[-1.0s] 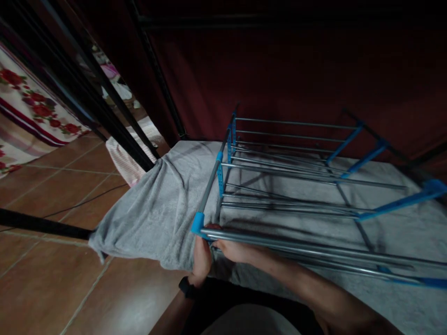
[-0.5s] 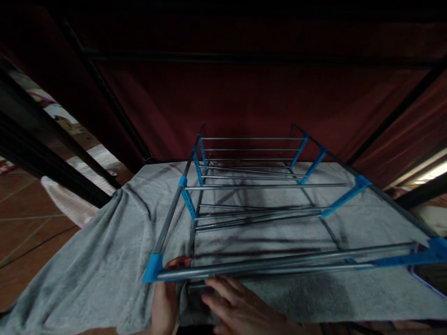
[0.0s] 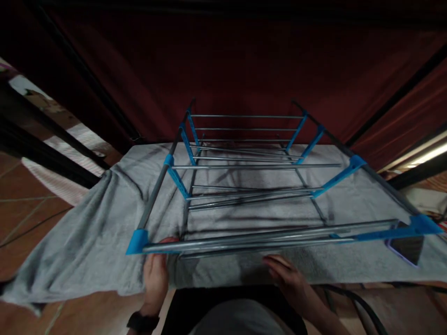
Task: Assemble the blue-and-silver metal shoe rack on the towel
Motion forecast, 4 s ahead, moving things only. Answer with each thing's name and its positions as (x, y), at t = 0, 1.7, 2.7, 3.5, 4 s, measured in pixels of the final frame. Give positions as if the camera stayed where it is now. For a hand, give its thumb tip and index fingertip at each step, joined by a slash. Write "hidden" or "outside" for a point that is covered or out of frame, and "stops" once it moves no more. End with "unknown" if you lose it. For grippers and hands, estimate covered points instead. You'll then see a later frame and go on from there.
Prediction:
blue-and-silver metal shoe rack: (251, 186) (247, 175) (246, 168) (243, 168) (242, 168)
silver metal rod: hidden (245, 151) (244, 142) (254, 145) (238, 150)
left hand: (166, 249)/(172, 244) (255, 160)/(259, 156) (273, 141)/(274, 144) (274, 146)/(277, 147) (274, 153)/(282, 149)
right hand: (274, 273)/(260, 262) (322, 125)/(321, 127) (317, 134)/(315, 134) unknown

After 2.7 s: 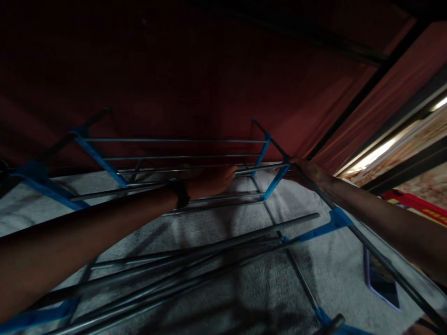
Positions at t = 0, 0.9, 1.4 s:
silver metal rod: (192, 180) (210, 179) (186, 188)
left hand: (234, 175)/(236, 177) (237, 181)/(242, 182) (239, 189)/(248, 182)

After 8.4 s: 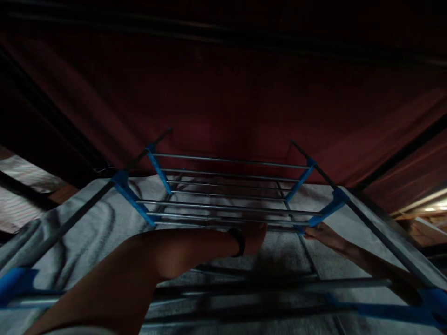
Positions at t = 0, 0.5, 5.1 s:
blue-and-silver metal shoe rack: (230, 242) (230, 250) (222, 252)

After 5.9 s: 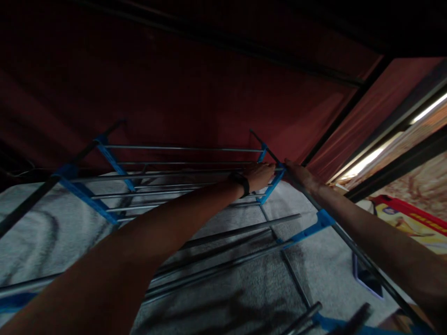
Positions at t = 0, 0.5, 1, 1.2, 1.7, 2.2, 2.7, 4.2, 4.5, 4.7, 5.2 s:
blue-and-silver metal shoe rack: (199, 228) (201, 222) (201, 222) (202, 222) (202, 221) (203, 221) (202, 220) (204, 218) (201, 221) stops
left hand: (275, 175)/(274, 172) (282, 175)/(280, 172) (279, 174)/(278, 168) (279, 174)/(278, 168) (278, 176)/(277, 167) (278, 174)/(277, 168) (278, 175)/(276, 168) (262, 175)/(262, 173) (264, 176)/(263, 174) (267, 178)/(263, 173) (256, 177)/(251, 176)
right hand: (282, 160)/(277, 169) (277, 160)/(276, 165) (277, 162)/(277, 166) (277, 162)/(276, 166) (277, 161)/(274, 165) (278, 163)/(278, 166) (276, 161)/(277, 166) (274, 162)/(277, 169) (268, 163)/(273, 169) (268, 164)/(272, 171) (271, 163)/(271, 171)

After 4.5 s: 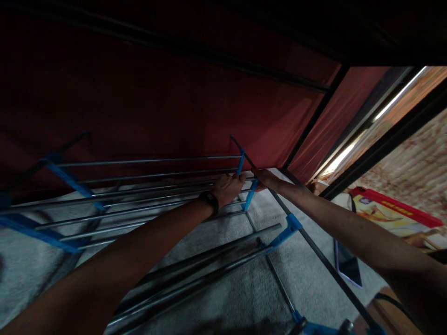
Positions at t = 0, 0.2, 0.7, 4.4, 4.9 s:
left hand: (243, 184)/(243, 181) (245, 185)/(242, 180) (234, 186)/(230, 184) (223, 206)/(224, 210) (217, 224)/(221, 224)
right hand: (246, 170)/(251, 175) (246, 171)/(251, 177) (250, 169)/(251, 177) (245, 204)/(249, 205) (239, 200)/(237, 198)

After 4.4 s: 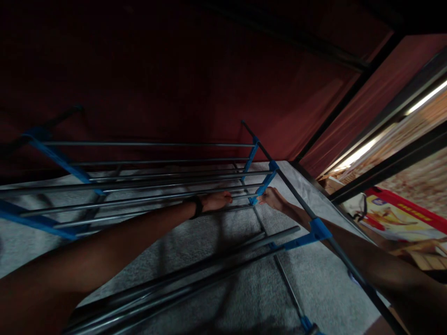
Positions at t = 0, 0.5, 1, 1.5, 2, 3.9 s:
blue-and-silver metal shoe rack: (185, 228) (184, 228) (186, 226) (187, 227) (187, 228) (180, 240)
left hand: (230, 199)/(231, 204) (222, 218)/(227, 217) (221, 212)/(230, 209) (226, 211)/(229, 211) (225, 212)/(229, 210) (209, 237)/(214, 230)
right hand: (255, 199)/(259, 201) (248, 194)/(246, 191) (247, 199)/(246, 198) (248, 196)/(247, 194) (249, 196)/(249, 197) (252, 204)/(252, 205)

